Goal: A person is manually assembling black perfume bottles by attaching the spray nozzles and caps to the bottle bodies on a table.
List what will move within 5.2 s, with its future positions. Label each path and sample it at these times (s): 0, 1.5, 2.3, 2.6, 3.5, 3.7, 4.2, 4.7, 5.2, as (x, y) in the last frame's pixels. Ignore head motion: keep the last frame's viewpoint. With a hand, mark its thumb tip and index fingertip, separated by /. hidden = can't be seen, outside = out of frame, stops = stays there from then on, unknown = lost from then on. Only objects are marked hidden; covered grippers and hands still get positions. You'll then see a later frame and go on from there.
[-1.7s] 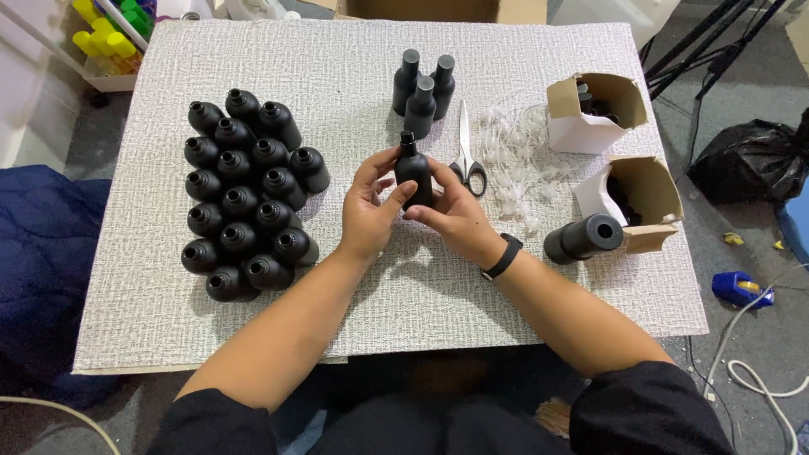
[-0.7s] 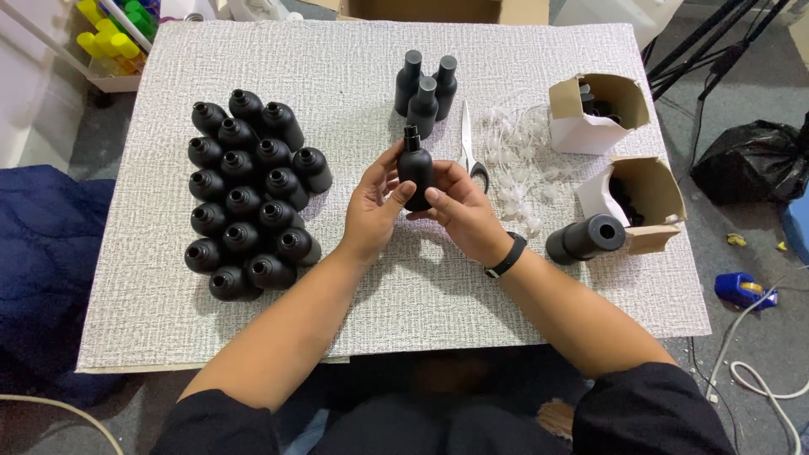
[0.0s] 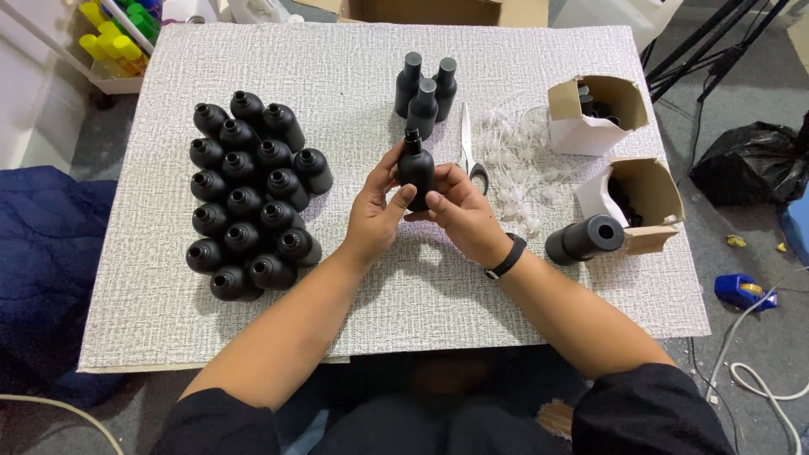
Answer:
left hand: (418, 188)/(403, 144) (404, 174)/(409, 152) (404, 171)/(402, 153) (398, 169)/(394, 154) (388, 163)/(386, 158) (379, 160)/(376, 158) (384, 159)/(388, 147) (377, 157)/(385, 142) (380, 161)/(383, 149)
right hand: (429, 192)/(423, 175) (430, 191)/(416, 169) (432, 189)/(442, 154) (431, 192)/(449, 152) (428, 185)/(433, 150) (434, 179)/(427, 151) (422, 190)/(424, 161) (433, 180)/(419, 176) (432, 177)/(421, 173)

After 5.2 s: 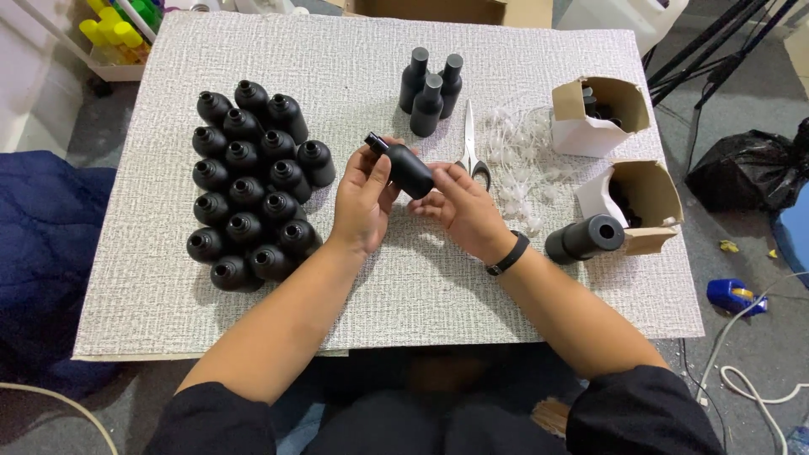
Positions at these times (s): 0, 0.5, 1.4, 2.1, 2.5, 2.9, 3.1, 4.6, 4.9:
right hand: (436, 173)/(425, 169) (432, 179)/(422, 167) (421, 191)/(428, 169) (420, 198)/(434, 171) (435, 180)/(422, 178) (422, 194)/(425, 173) (430, 185)/(414, 184) (417, 197)/(427, 168) (435, 180)/(417, 182)

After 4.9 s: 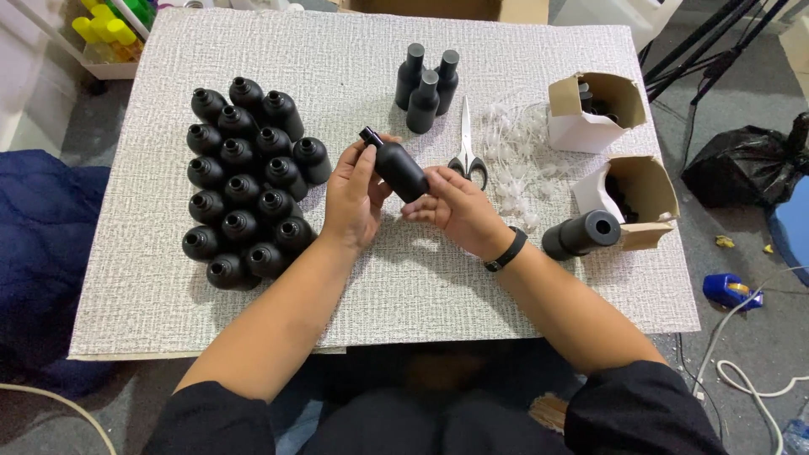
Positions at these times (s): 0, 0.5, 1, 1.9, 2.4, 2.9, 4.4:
black perfume bottle: (399, 169) (399, 176) (407, 172) (411, 175) (416, 188) (430, 184) (429, 191)
left hand: (372, 149)/(380, 139) (374, 153)/(387, 143) (383, 154)/(392, 139) (389, 154)/(396, 145) (397, 162)/(407, 149) (416, 175)/(417, 147) (428, 192)/(425, 170)
right hand: (432, 177)/(414, 179) (419, 192)/(417, 177) (416, 197)/(418, 169) (424, 176)/(429, 164) (412, 205)/(421, 157) (411, 207)/(423, 161) (414, 214)/(439, 138)

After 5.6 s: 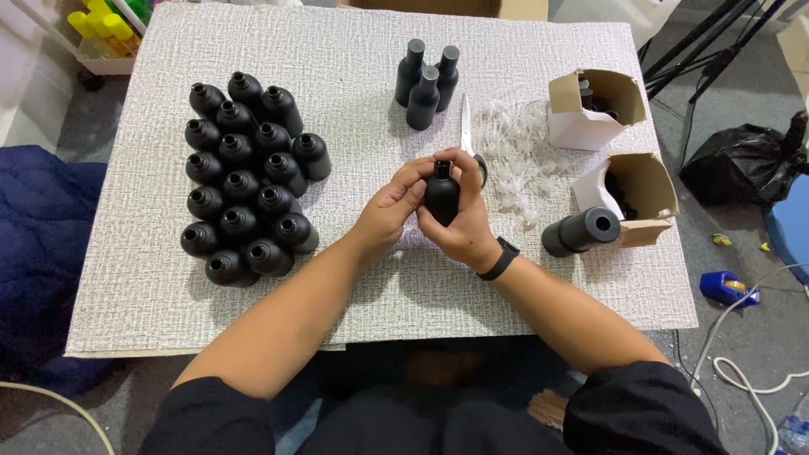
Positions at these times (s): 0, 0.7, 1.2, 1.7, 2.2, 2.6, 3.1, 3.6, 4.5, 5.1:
black perfume bottle: (441, 197) (426, 182) (389, 165) (382, 169) (388, 172) (390, 171) (392, 172) (401, 174) (411, 164) (405, 166)
black spray nozzle cap: hidden hidden hidden hidden hidden hidden (558, 76) (436, 129) (452, 127) (440, 137)
left hand: (425, 185)/(442, 168) (439, 196)/(428, 153) (383, 148)/(396, 144) (382, 160)/(400, 146) (389, 165)/(405, 150) (391, 165)/(406, 149) (396, 166)/(408, 150) (413, 172)/(406, 157) (427, 160)/(419, 148) (424, 155)/(416, 149)
right hand: (424, 204)/(442, 154) (429, 224)/(442, 131) (480, 216)/(483, 135) (615, 110)/(615, 107) (627, 105)/(616, 106) (619, 114)/(627, 117) (542, 97)/(546, 64) (431, 134)/(442, 108) (457, 135)/(462, 113) (452, 141)/(462, 113)

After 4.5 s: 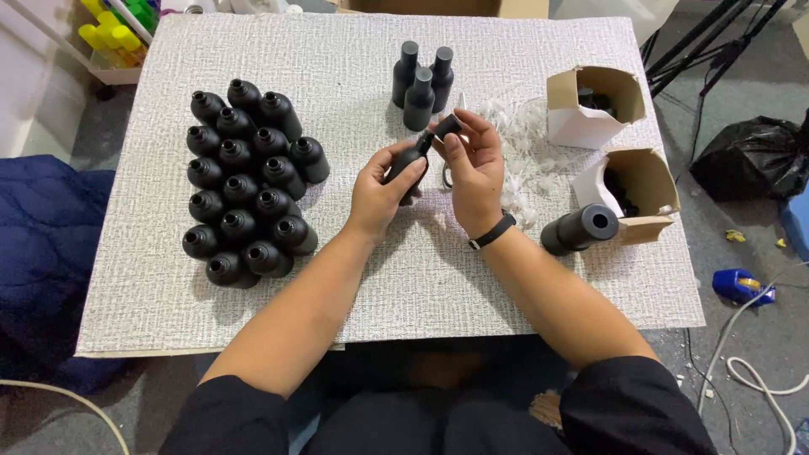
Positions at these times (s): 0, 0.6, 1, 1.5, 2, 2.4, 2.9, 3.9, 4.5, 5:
black spray nozzle cap: (446, 128) (434, 139) (432, 147) (433, 157) (429, 158) (429, 157) (429, 154) (374, 140) stops
left hand: (422, 161)/(415, 150) (419, 157)/(411, 151) (411, 151)/(405, 151) (406, 150)/(404, 163) (405, 150)/(402, 168) (405, 149)/(402, 168) (407, 153)/(404, 163) (367, 135)/(388, 133) (366, 140)/(393, 145) (365, 140)/(393, 141)
right hand: (451, 136)/(456, 114) (445, 142)/(456, 114) (435, 148)/(434, 127) (436, 155)/(430, 140) (431, 159)/(427, 141) (431, 158)/(427, 142) (430, 158)/(426, 142) (398, 187)/(395, 155) (405, 186)/(395, 164) (403, 190)/(397, 164)

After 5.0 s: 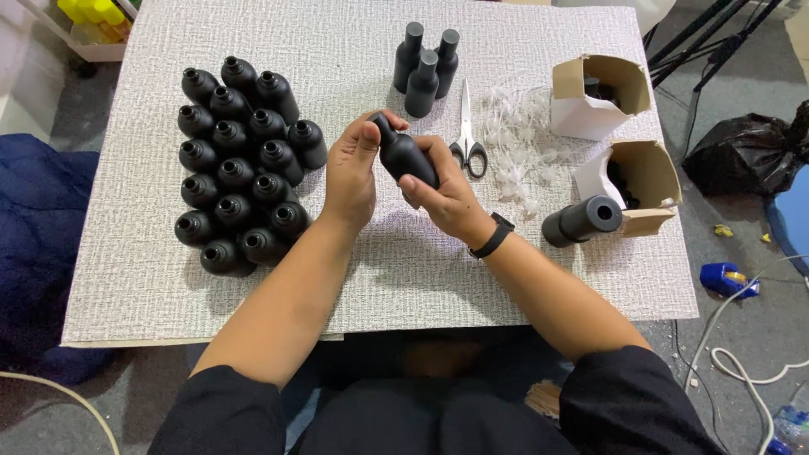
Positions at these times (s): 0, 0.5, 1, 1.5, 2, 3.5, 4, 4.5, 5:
black perfume bottle: (407, 159) (409, 162) (419, 144) (426, 130) (432, 131) (427, 126) (428, 123) (427, 122) (424, 131)
black spray nozzle cap: (382, 125) (383, 127) (404, 102) (384, 124) (392, 120) (385, 124) (385, 123) (385, 126) (382, 131)
left hand: (370, 123)/(398, 125) (373, 125)/(399, 129) (406, 125)/(413, 104) (396, 129)/(394, 109) (405, 130)/(393, 98) (398, 127)/(392, 108) (397, 128)/(388, 97) (397, 130)/(392, 106) (394, 134)/(386, 118)
right hand: (407, 177)/(401, 150) (407, 178)/(400, 155) (438, 146)/(411, 137) (449, 136)/(446, 111) (443, 134)/(444, 110) (443, 140)/(455, 100) (455, 131)/(460, 94) (452, 133)/(459, 92) (455, 129)/(446, 103)

